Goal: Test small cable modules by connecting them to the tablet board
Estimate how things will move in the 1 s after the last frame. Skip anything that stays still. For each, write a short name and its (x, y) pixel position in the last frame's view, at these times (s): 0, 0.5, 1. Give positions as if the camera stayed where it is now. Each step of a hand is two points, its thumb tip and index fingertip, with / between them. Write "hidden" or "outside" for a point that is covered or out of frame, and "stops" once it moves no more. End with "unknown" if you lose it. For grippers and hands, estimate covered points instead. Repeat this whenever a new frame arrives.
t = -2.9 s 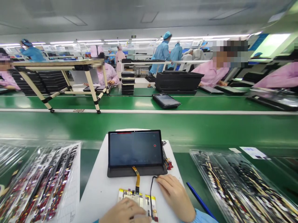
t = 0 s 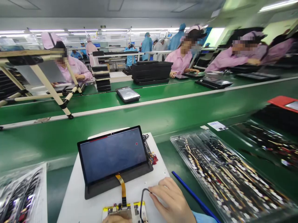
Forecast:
black flex cable module: (142, 203) (139, 201) (137, 197)
right hand: (154, 189)/(149, 191) (151, 184)/(146, 184) (152, 183)/(146, 176)

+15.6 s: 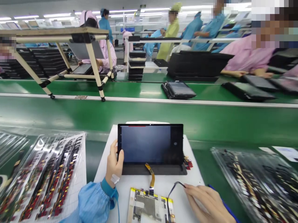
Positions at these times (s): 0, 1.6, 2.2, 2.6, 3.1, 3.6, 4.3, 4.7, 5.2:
left hand: (122, 149)/(118, 138) outside outside outside/(161, 217) outside/(162, 222) outside/(162, 222) outside/(161, 222) outside/(162, 222) outside
right hand: (191, 194)/(186, 191) (174, 168)/(175, 155) (170, 169)/(170, 158) (173, 170)/(173, 160) (166, 176)/(160, 167) (160, 185)/(157, 171) (169, 181)/(164, 174) (166, 178)/(161, 167) (185, 171)/(181, 164)

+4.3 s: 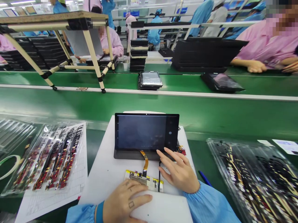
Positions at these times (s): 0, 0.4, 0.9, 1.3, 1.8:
left hand: outside/(151, 197) outside/(152, 197) (143, 206)/(151, 197) (142, 210)/(151, 196) outside/(154, 204)
right hand: (160, 165)/(157, 158) (159, 162)/(155, 153) (177, 157)/(173, 149) (169, 161)/(160, 155) (170, 200)/(160, 182)

